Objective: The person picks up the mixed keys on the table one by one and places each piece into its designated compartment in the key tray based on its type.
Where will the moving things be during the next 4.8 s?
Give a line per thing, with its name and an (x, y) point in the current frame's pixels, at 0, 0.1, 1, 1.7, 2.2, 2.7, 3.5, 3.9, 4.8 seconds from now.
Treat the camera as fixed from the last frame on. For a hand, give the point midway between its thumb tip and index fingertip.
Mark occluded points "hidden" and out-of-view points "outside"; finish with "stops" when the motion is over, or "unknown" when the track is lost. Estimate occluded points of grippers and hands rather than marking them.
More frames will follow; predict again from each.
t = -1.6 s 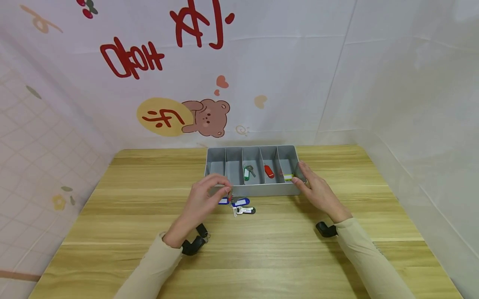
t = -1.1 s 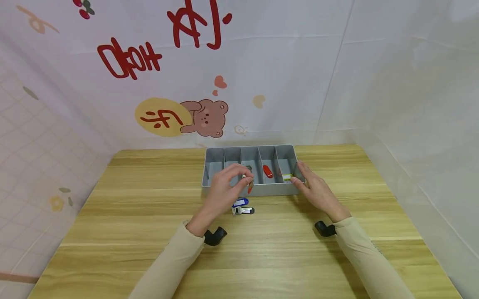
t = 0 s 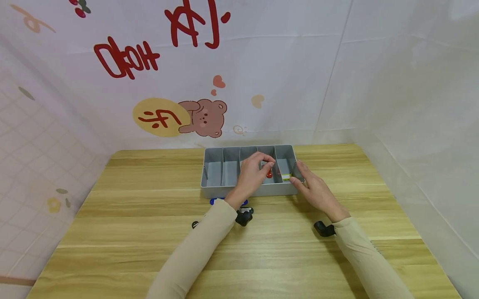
key with black tag: (195, 224) (195, 224) (195, 224) (195, 224) (195, 224) (195, 224) (195, 224) (195, 224) (195, 237)
left hand: (275, 163) (275, 163) (275, 160) (268, 167) (262, 181) (241, 191) (216, 213) (214, 223) (208, 237)

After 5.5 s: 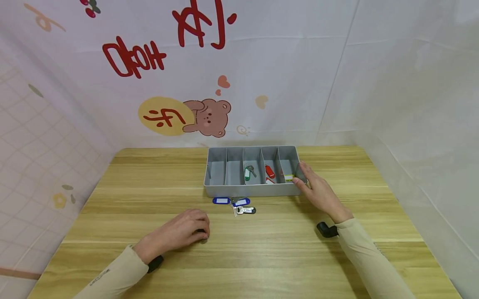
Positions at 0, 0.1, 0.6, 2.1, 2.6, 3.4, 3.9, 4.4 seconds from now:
key with black tag: (202, 233) (201, 231) (207, 230) (231, 189) (235, 176) (236, 172) (236, 175) (235, 177)
left hand: (207, 238) (207, 237) (209, 230) (233, 183) (236, 169) (238, 165) (237, 166) (234, 161)

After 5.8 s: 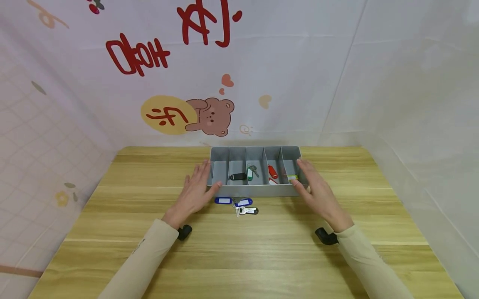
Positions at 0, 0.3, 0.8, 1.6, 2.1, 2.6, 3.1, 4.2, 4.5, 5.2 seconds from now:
key with black tag: (248, 211) (248, 211) (248, 211) (248, 211) (248, 208) (249, 209) (251, 217) (255, 206) (255, 201) (246, 186)
right hand: (296, 172) (282, 180) (257, 201) (242, 208) (240, 210) (243, 212) (246, 214) (254, 205) (255, 199) (245, 181)

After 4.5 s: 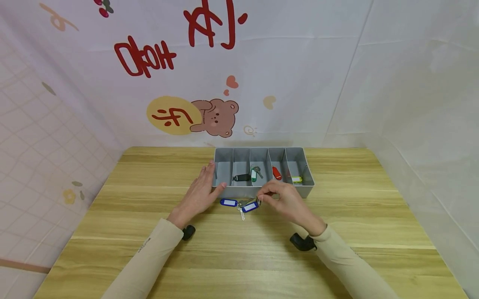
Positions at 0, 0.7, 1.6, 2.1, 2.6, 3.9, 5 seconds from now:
key with black tag: (259, 202) (250, 187) (242, 176) stops
right hand: (259, 200) (249, 182) (239, 168) (237, 168) (234, 169) (275, 170) (302, 171)

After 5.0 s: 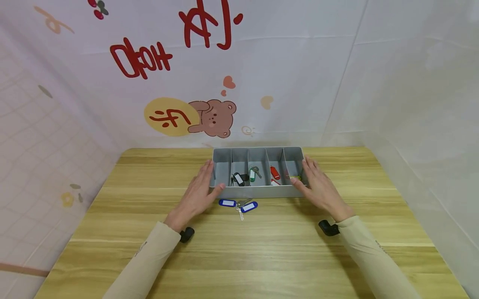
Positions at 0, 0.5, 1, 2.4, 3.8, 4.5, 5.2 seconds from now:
key with blue tag: (228, 203) (228, 203) (228, 203) (229, 210) (226, 212) (221, 202) (221, 181)
left hand: (218, 173) (227, 185) (235, 203) (234, 213) (228, 211) (222, 198) (220, 175)

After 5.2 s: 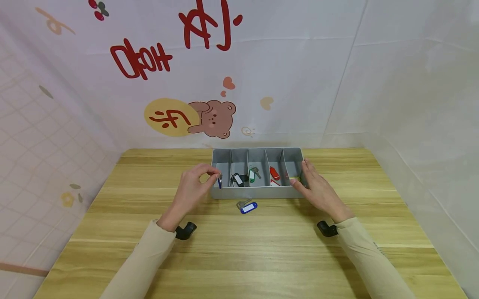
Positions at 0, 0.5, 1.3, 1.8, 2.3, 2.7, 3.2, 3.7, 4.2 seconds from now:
left hand: (219, 176) (219, 168) (221, 171) (222, 169) (224, 173) (231, 187) (241, 202) (248, 213) (245, 216)

